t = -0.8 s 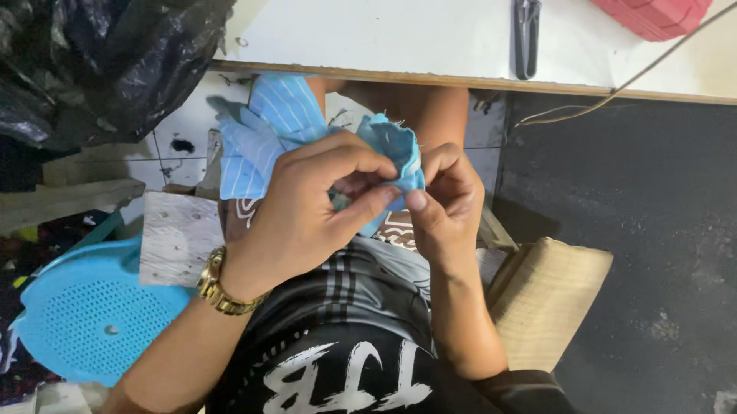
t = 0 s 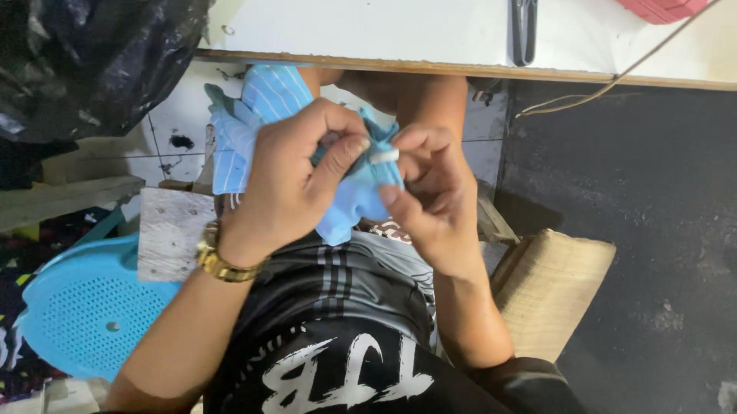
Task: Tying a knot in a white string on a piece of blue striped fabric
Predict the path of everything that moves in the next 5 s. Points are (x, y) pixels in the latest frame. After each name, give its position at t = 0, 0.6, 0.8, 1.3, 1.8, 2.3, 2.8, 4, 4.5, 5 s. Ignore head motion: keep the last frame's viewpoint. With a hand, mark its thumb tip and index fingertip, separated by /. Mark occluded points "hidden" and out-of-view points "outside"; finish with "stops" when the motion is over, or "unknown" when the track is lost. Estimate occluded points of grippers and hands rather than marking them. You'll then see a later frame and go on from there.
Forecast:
blue striped fabric: (288, 106) (282, 107) (273, 110) (263, 118) (261, 109) (302, 114) (296, 111) (314, 135) (314, 124) (310, 127)
white string: (383, 156) (374, 151) (382, 140) (403, 111) hidden hidden hidden hidden hidden hidden
left hand: (362, 138)/(358, 140) (364, 153)/(358, 170) (345, 133)/(345, 142) (393, 121)/(383, 132) (390, 138)/(401, 111) (394, 159)/(405, 138) (383, 133)/(378, 143) (383, 200)/(398, 176) (382, 152)/(386, 156) (386, 172)/(390, 168)
right hand: (380, 187)/(395, 153) (360, 175)/(384, 140) (360, 193)/(383, 172) (385, 172)/(406, 160) (382, 158)/(387, 151) (426, 159)/(409, 168) (393, 171)/(404, 209) (392, 208)/(393, 238) (372, 199)/(394, 229) (384, 189)/(383, 206)

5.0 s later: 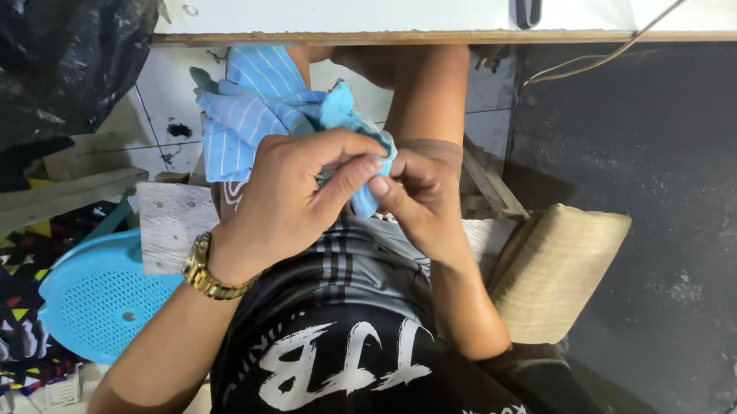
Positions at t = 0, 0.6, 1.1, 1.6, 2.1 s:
blue striped fabric: (294, 115) (346, 146) (442, 122) (510, 186) (427, 177)
white string: hidden (246, 80) (170, 139) (142, 162) (294, 156)
left hand: (376, 160)/(382, 155) (154, 42)/(169, 37) unknown
right hand: (377, 177)/(379, 194) (452, 172)/(454, 192) (620, 132)/(614, 99) (660, 148)/(652, 136) (458, 168)/(458, 194)

